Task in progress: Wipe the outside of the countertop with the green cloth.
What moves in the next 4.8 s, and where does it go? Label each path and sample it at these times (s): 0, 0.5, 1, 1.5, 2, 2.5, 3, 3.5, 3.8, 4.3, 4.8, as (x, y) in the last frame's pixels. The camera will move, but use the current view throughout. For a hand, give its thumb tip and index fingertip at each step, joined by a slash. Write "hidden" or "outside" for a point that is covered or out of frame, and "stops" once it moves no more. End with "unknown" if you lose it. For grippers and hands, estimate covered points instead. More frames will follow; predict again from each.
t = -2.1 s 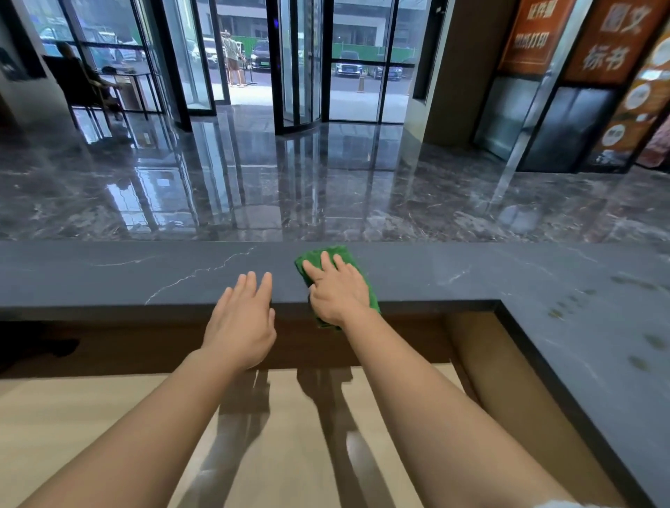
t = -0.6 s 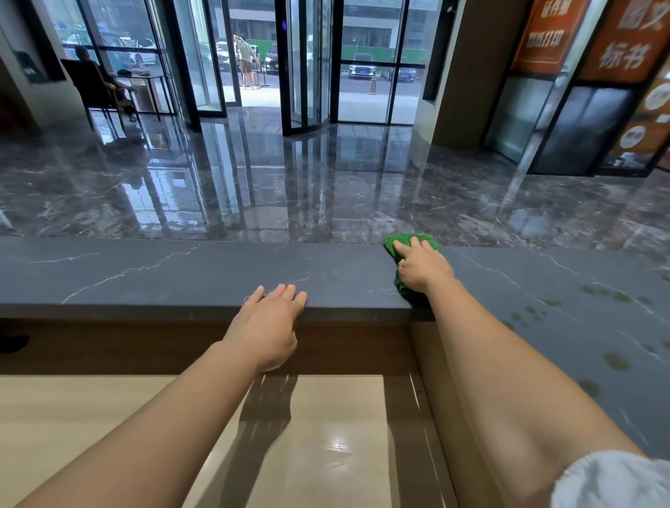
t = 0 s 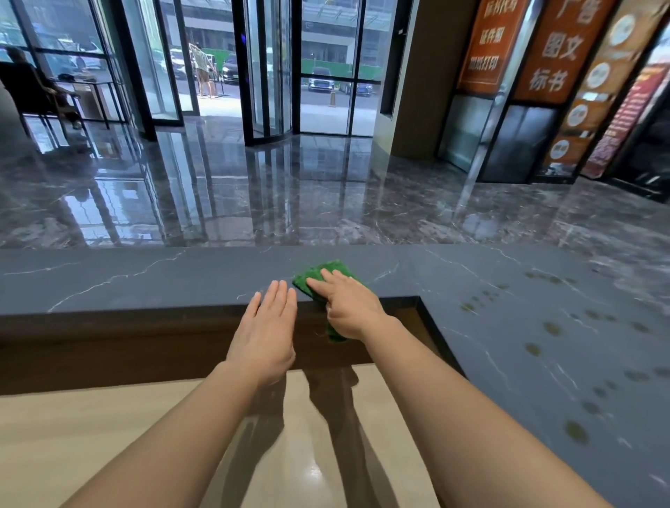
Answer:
green cloth: (329, 289) (393, 288) (340, 293) (399, 292) (270, 296) (347, 301) (418, 286) (447, 261) (461, 273) (465, 308) (418, 266)
left hand: (287, 324)/(293, 277) (278, 335)/(282, 291) (251, 340)/(254, 296) (263, 327)/(268, 284) (204, 350)/(211, 303) (255, 335)/(259, 292) (362, 314)/(360, 276) (408, 325)/(404, 288) (426, 331)/(420, 295) (481, 341)/(460, 314) (505, 331)/(465, 292)
right hand: (329, 299)/(307, 269) (384, 301)/(383, 264) (321, 312)/(334, 270) (384, 307)/(390, 270) (253, 317)/(262, 281) (354, 276)/(350, 275) (406, 289)/(398, 268) (445, 262)/(432, 247) (459, 277)/(443, 258) (464, 314)/(441, 289) (419, 277)/(399, 258)

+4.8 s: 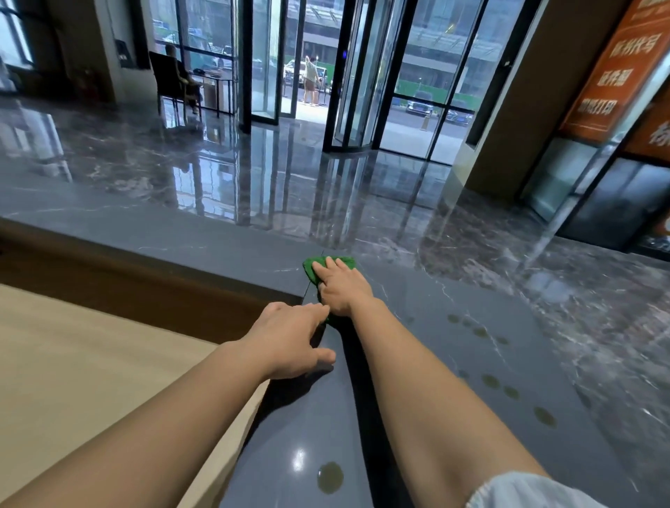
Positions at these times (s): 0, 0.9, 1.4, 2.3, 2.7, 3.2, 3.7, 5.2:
green cloth: (330, 272) (406, 294) (341, 265) (500, 308) (396, 306) (519, 324) (459, 332) (446, 393)
left hand: (341, 351)/(332, 302) (344, 378)/(339, 321) (341, 377)/(340, 316) (345, 378)/(339, 323) (341, 379)/(332, 338) (339, 377)/(335, 319) (337, 376)/(332, 321) outside/(360, 408)
right hand: (323, 282)/(315, 260) (389, 298)/(381, 274) (335, 270)/(326, 246) (480, 310)/(480, 289) (383, 310)/(375, 282) (517, 333)/(504, 306) (434, 331)/(431, 308) (434, 407)/(425, 358)

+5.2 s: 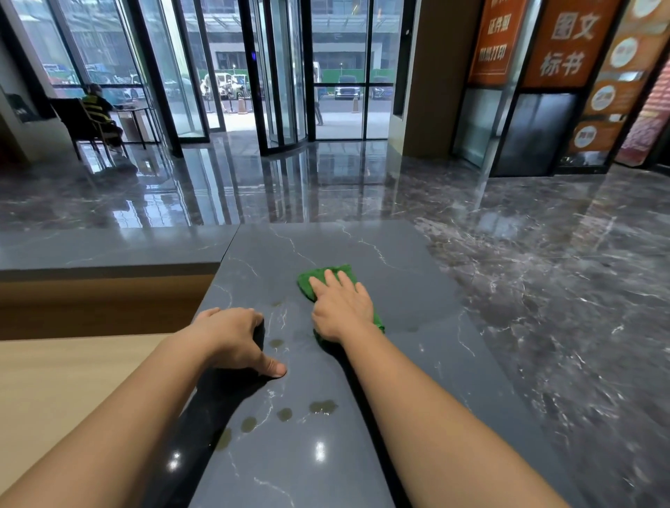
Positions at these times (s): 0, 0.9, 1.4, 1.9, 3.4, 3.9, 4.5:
green cloth: (333, 292) (332, 327) (453, 329) (415, 360) (324, 421) (495, 414) (335, 422)
left hand: (291, 363)/(266, 318) (291, 361)/(264, 321) (289, 362)/(262, 327) (268, 458)/(261, 362) (264, 478)/(245, 412) (263, 476)/(243, 420) (264, 483)/(233, 444)
right hand: (323, 303)/(315, 273) (301, 341)/(313, 295) (447, 340)/(437, 302) (379, 361)/(390, 321) (299, 441)/(297, 380) (490, 433)/(475, 377) (334, 431)/(327, 377)

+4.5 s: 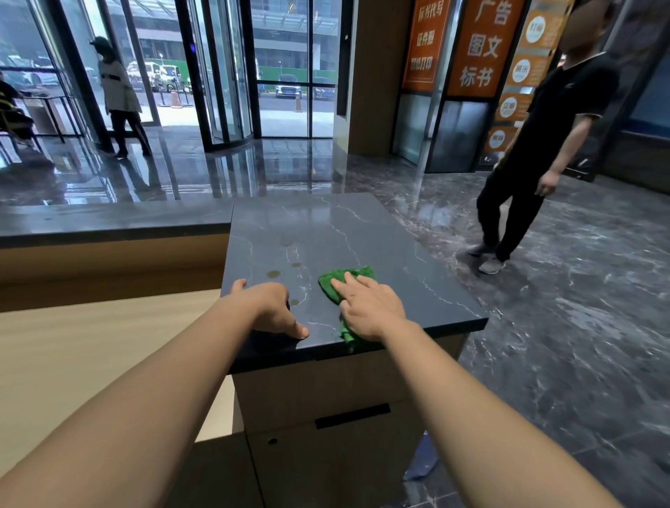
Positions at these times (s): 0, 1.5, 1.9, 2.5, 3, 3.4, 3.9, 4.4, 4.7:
green cloth: (349, 294) (323, 218) (234, 231) (339, 227) (245, 249) (276, 251) (310, 252) (239, 274) (336, 267)
left hand: (313, 324)/(285, 313) (210, 243)/(217, 272) (208, 224)/(226, 247) (197, 223)/(207, 256) (192, 230)/(206, 261) (189, 230)/(203, 260) (187, 241)/(219, 274) (184, 244)/(216, 276) (184, 248)/(209, 280)
right hand: (350, 295)/(339, 272) (311, 219)/(313, 212) (227, 237)/(216, 225) (339, 231)/(332, 218) (224, 258)/(229, 235) (280, 252)/(270, 236) (296, 257)/(301, 240) (241, 278)/(234, 257) (333, 271)/(327, 252)

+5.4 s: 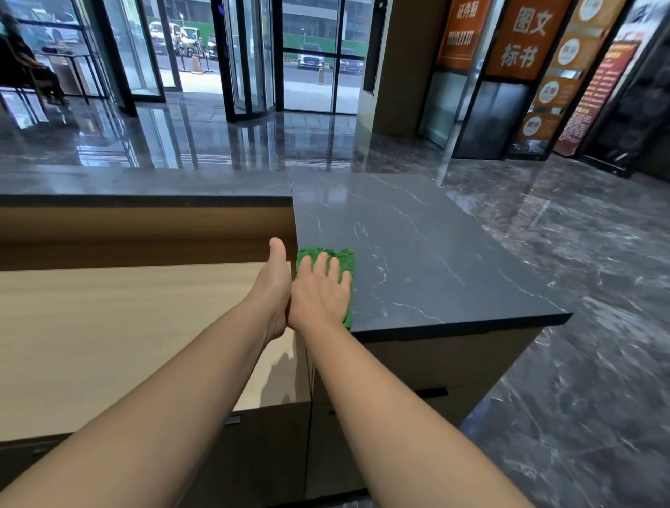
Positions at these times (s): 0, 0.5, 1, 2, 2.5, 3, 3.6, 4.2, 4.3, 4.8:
green cloth: (326, 277) (431, 275) (416, 290) (400, 285) (316, 299) (304, 252) (298, 216) (300, 236) (302, 247) (314, 301)
left hand: (279, 238)/(300, 269) (291, 241)/(309, 261) (290, 253)/(298, 278) (293, 251)/(298, 283) (282, 231)/(309, 280) (268, 196)/(302, 245) (277, 174)/(305, 211) (278, 188)/(302, 242) (279, 193)/(302, 251) (283, 238)/(319, 306)
right hand: (295, 284)/(313, 249) (428, 279)/(421, 254) (378, 291)/(395, 266) (380, 292)/(382, 265) (293, 299)/(285, 298) (285, 252)/(282, 252) (281, 215)/(281, 216) (281, 239)/(282, 245) (280, 249)/(283, 256) (287, 303)/(288, 306)

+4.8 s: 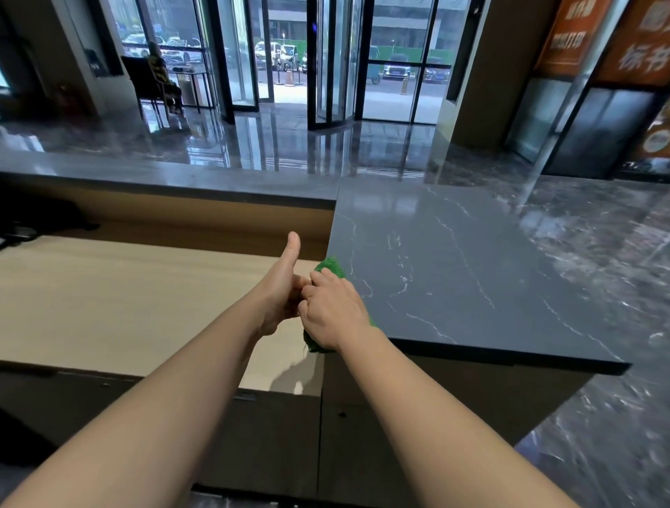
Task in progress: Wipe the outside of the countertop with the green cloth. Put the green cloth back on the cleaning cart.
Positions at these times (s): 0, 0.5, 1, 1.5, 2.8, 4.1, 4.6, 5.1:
green cloth: (328, 300) (335, 318) (430, 331) (577, 349) (341, 323) (473, 465) hidden hidden
left hand: (301, 235)/(325, 303) (344, 350)/(336, 310) (446, 353)/(427, 315) (585, 366)/(562, 328) (317, 329)/(338, 293) (465, 463)/(488, 413) unknown
right hand: (300, 297)/(304, 301) (323, 343)/(320, 299) (429, 353)/(420, 320) (565, 374)/(553, 341) (339, 341)/(344, 291) (500, 493)/(510, 495) unknown

